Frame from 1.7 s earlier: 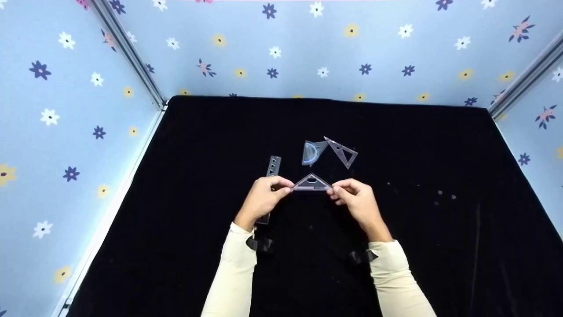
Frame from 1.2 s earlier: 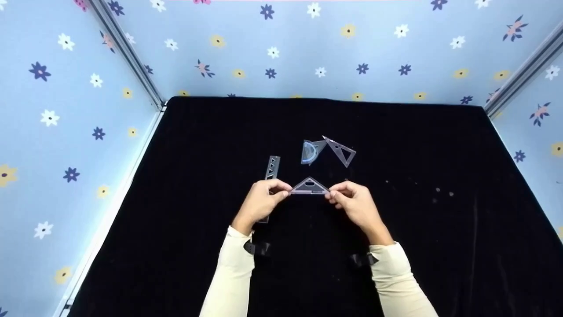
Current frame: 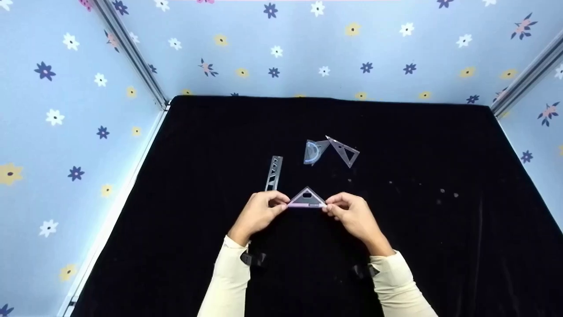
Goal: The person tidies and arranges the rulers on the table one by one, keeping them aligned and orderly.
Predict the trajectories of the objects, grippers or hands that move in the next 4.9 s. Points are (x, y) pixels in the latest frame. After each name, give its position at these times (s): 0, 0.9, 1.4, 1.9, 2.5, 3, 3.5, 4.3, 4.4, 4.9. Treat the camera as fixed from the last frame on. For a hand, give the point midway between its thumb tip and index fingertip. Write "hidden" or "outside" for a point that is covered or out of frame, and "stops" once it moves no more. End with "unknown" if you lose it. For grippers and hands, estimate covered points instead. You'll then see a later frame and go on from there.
clear isosceles set square: (307, 200) (304, 208) (302, 211) (302, 212) (298, 215) stops
left hand: (282, 200) (279, 208) (278, 208) (276, 212) (275, 214) (273, 214) (271, 215) stops
right hand: (321, 202) (316, 208) (315, 210) (315, 213) stops

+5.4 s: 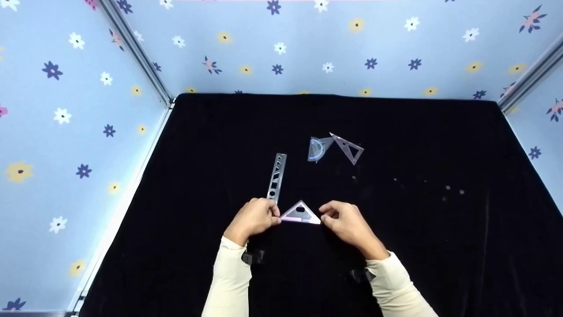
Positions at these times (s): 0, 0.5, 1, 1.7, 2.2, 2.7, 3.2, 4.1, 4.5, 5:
left hand: (274, 215) (277, 203) (280, 200) (291, 197) (306, 197) (316, 195) (318, 188) (323, 179) (325, 174) (327, 161)
right hand: (315, 211) (314, 209) (315, 210) (322, 203) (336, 193) (345, 184) (348, 176) (350, 162) stops

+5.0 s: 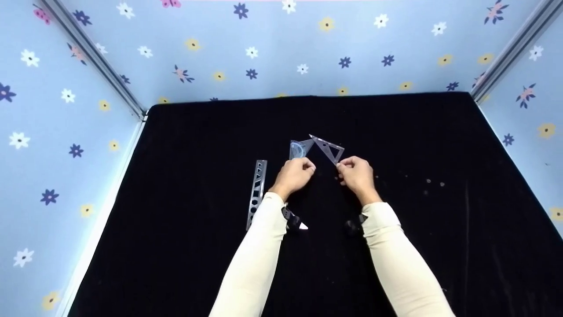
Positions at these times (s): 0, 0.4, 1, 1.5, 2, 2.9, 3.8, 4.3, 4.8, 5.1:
left hand: (308, 165) (312, 156) (309, 140) (308, 137) (311, 138) (308, 142) (307, 141) (304, 143) (303, 147) (303, 149)

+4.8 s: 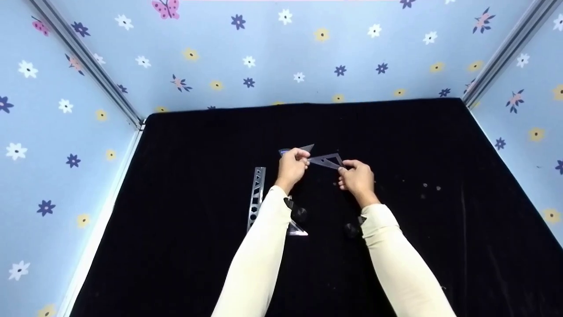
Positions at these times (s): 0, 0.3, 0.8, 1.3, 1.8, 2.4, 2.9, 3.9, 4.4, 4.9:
clear long narrow set square: (328, 161) (329, 162) (329, 163) (328, 162) (327, 164) (328, 166) (328, 169) (327, 176) (328, 182) (329, 190)
left hand: (301, 154) (301, 156) (301, 158) (299, 158) (298, 162) (299, 167) (299, 170) (296, 176) (297, 184) (296, 191)
right hand: (334, 162) (334, 163) (335, 163) (336, 164) (335, 163) (336, 164) (336, 166) (337, 171) (339, 178) (339, 188)

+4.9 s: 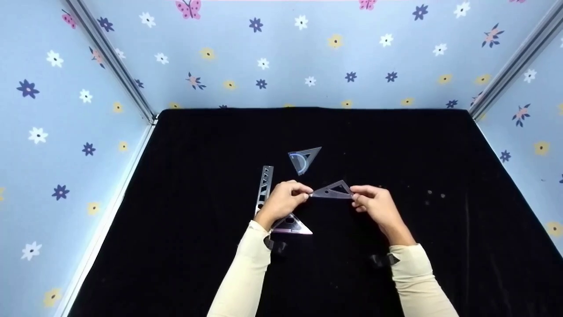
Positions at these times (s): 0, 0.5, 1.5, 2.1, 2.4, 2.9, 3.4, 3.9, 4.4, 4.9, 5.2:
clear long narrow set square: (335, 191) (333, 197) (339, 205) (343, 211) (343, 213) (343, 216) (346, 217) (345, 220) (343, 222) stops
left hand: (303, 190) (303, 195) (306, 205) (311, 212) (312, 214) (311, 216) (312, 215) (313, 218) stops
right hand: (346, 190) (345, 196) (351, 203) (354, 209) (354, 211) (355, 213) (357, 215) (356, 217) (356, 221) stops

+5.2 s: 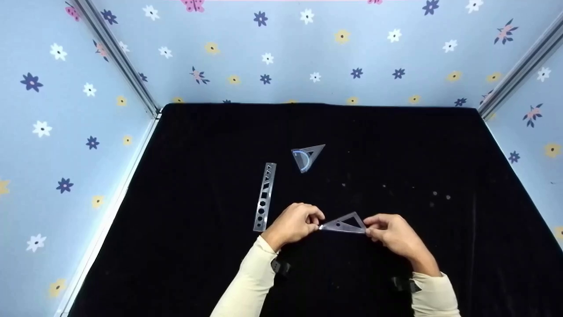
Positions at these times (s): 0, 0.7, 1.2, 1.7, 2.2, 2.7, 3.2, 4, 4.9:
left hand: (314, 219) (314, 224) (315, 224) (315, 224) (315, 225) (315, 224) (315, 224) (316, 223) (308, 193)
right hand: (358, 224) (357, 226) (357, 225) (356, 225) (357, 221) (357, 219) (359, 216) (358, 213) (349, 199)

